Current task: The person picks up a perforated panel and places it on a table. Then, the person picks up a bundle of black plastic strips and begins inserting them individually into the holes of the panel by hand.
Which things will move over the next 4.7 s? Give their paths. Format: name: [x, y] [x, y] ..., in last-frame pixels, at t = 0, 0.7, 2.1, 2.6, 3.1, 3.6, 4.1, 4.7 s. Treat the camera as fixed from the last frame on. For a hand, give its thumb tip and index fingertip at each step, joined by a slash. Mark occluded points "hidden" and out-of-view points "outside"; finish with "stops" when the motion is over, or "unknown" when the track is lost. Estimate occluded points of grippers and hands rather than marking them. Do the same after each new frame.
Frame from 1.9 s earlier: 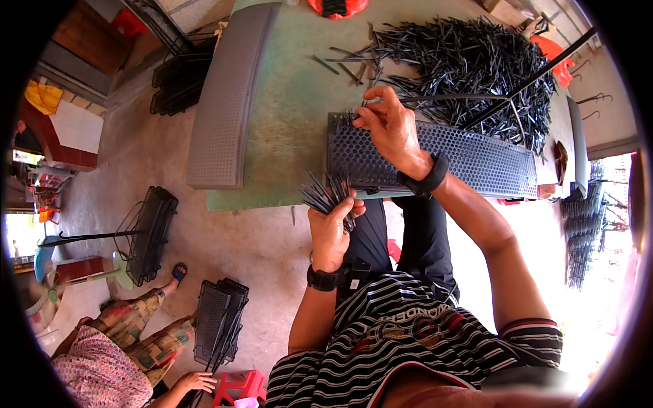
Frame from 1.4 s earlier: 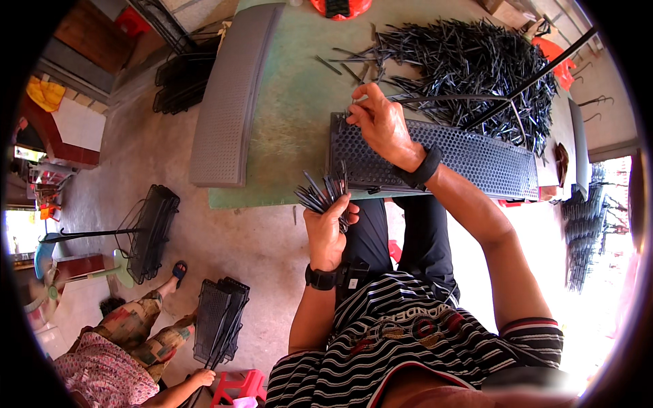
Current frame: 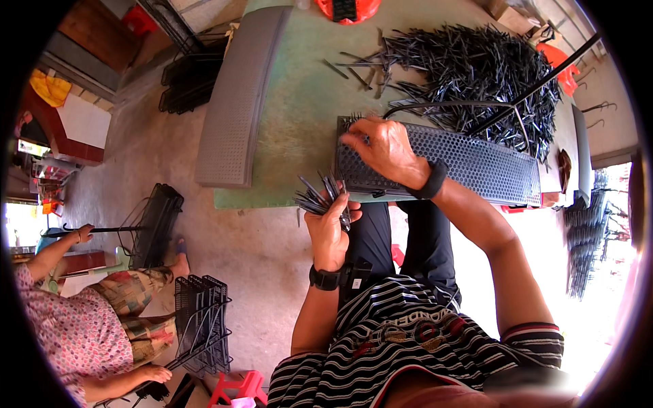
bundle of black plastic strips: [326, 200] [327, 201] [333, 201] [341, 201] [338, 200] [347, 206] [342, 199] [333, 199]
left hand: [344, 194]/[342, 189] [346, 194]/[341, 187] [348, 195]/[349, 186] [357, 196]/[360, 191] [353, 195]/[355, 188] [368, 203]/[369, 195] [362, 191]/[360, 186] [353, 188]/[349, 183]
right hand: [353, 137]/[359, 133] [354, 125]/[357, 114] [347, 158]/[351, 154] [378, 109]/[379, 103] [361, 129]/[363, 125] [369, 149]/[368, 151] [366, 166]/[363, 161] [382, 144]/[382, 135]

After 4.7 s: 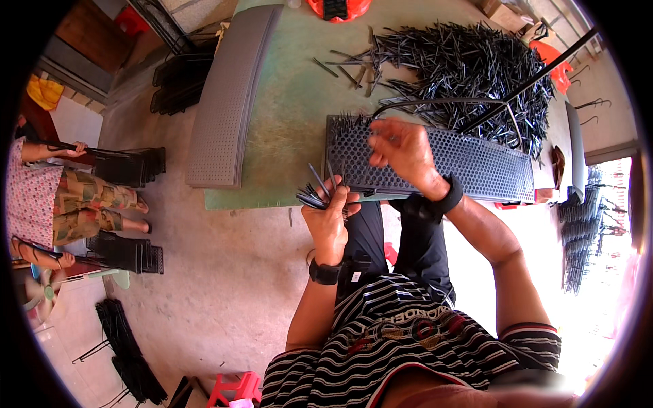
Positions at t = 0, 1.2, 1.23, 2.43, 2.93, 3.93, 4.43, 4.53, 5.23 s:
bundle of black plastic strips: [324, 197] [339, 198] [339, 196] [343, 195] [339, 198] [335, 194] stops
black plastic strip: hidden hidden hidden hidden hidden [349, 178] [360, 114] [358, 114] hidden
left hand: [344, 186]/[340, 181] [354, 188]/[356, 181] [353, 187]/[356, 181] [353, 183]/[362, 177] [352, 191]/[354, 186] [346, 189]/[351, 182] stops
right hand: [373, 141]/[373, 132] [381, 111]/[384, 102] [380, 111]/[383, 102] [377, 210]/[368, 196] [364, 171]/[363, 176] [354, 157]/[357, 158] [367, 118]/[367, 102] [365, 118]/[366, 103] [355, 125]/[351, 120]

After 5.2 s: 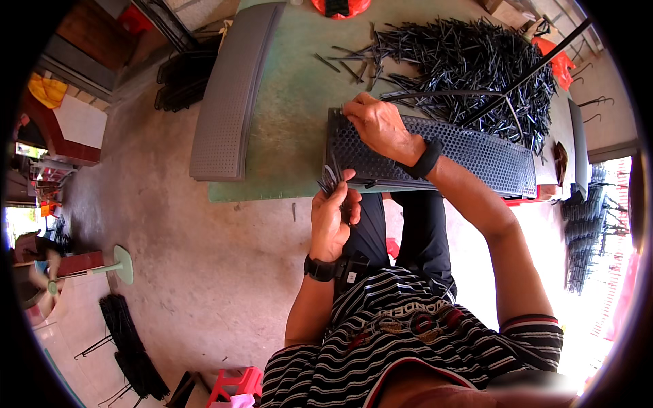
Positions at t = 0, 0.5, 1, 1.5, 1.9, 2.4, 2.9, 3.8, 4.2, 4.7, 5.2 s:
bundle of black plastic strips: [335, 183] [348, 186] [343, 189] [344, 187] [349, 191] [354, 190] [353, 190] [354, 188] [351, 189] [348, 191] [353, 182]
black plastic strip: hidden hidden hidden hidden hidden [356, 169] [348, 115] hidden hidden hidden hidden
black plastic strip: hidden hidden hidden hidden hidden hidden hidden [346, 157] [344, 116] hidden hidden
left hand: [343, 181]/[350, 175] [362, 187]/[370, 183] [355, 187]/[364, 184] [356, 184]/[365, 182] [363, 186]/[372, 185] [366, 188]/[375, 186] [361, 190]/[369, 188] stops
right hand: [355, 118]/[352, 113] [352, 154]/[351, 151] [355, 111]/[355, 103] [345, 120]/[345, 116] [351, 172]/[352, 168] [355, 155]/[354, 155] [356, 112]/[354, 104] [351, 132]/[355, 133] [350, 119]/[351, 109] [343, 164]/[347, 156] [350, 120]/[351, 112]

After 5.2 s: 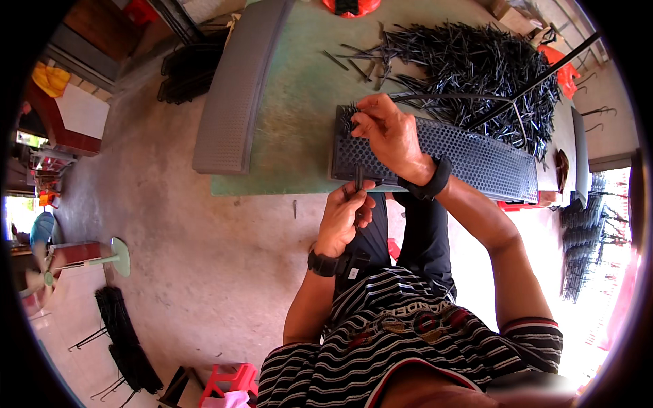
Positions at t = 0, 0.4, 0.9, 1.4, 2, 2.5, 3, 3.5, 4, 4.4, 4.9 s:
bundle of black plastic strips: [359, 181] [350, 184] [347, 193] [380, 219] [376, 180] [377, 177] [353, 169] [353, 167] [373, 173] [358, 171] hidden
black plastic strip: hidden hidden hidden hidden hidden hidden hidden hidden [378, 136] [373, 108] hidden
left hand: [365, 190]/[372, 187] [356, 189]/[364, 186] [352, 191]/[360, 192] [392, 229]/[390, 226] [373, 189]/[383, 185] [374, 177]/[382, 182] [354, 176]/[358, 176] [354, 176]/[358, 174] [371, 180]/[369, 176] [356, 179]/[356, 174] [379, 174]/[379, 165]
right hand: [359, 119]/[361, 110] [348, 131]/[346, 125] [356, 151]/[340, 145] [399, 222]/[385, 214] [381, 195]/[380, 202] [386, 164]/[384, 164] [398, 110]/[401, 102] [388, 108]/[389, 103] [384, 120]/[386, 115] [377, 111]/[380, 105] [386, 144]/[384, 143]

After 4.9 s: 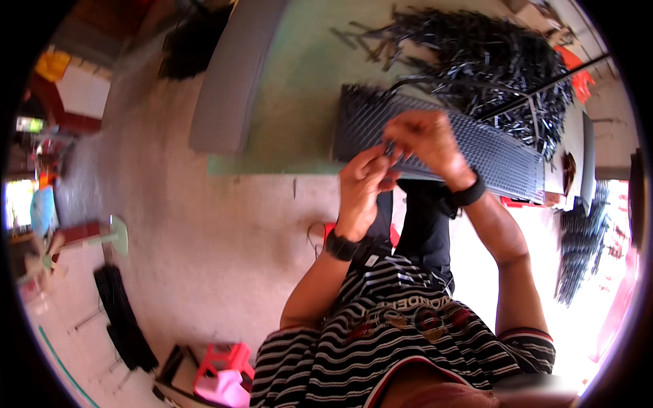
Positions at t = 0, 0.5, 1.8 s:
left hand: [385, 159]/[386, 149] [355, 199]/[358, 190] [317, 299]/[318, 292]
right hand: [395, 128]/[393, 127] [418, 83]/[429, 80] [404, 98]/[408, 93]

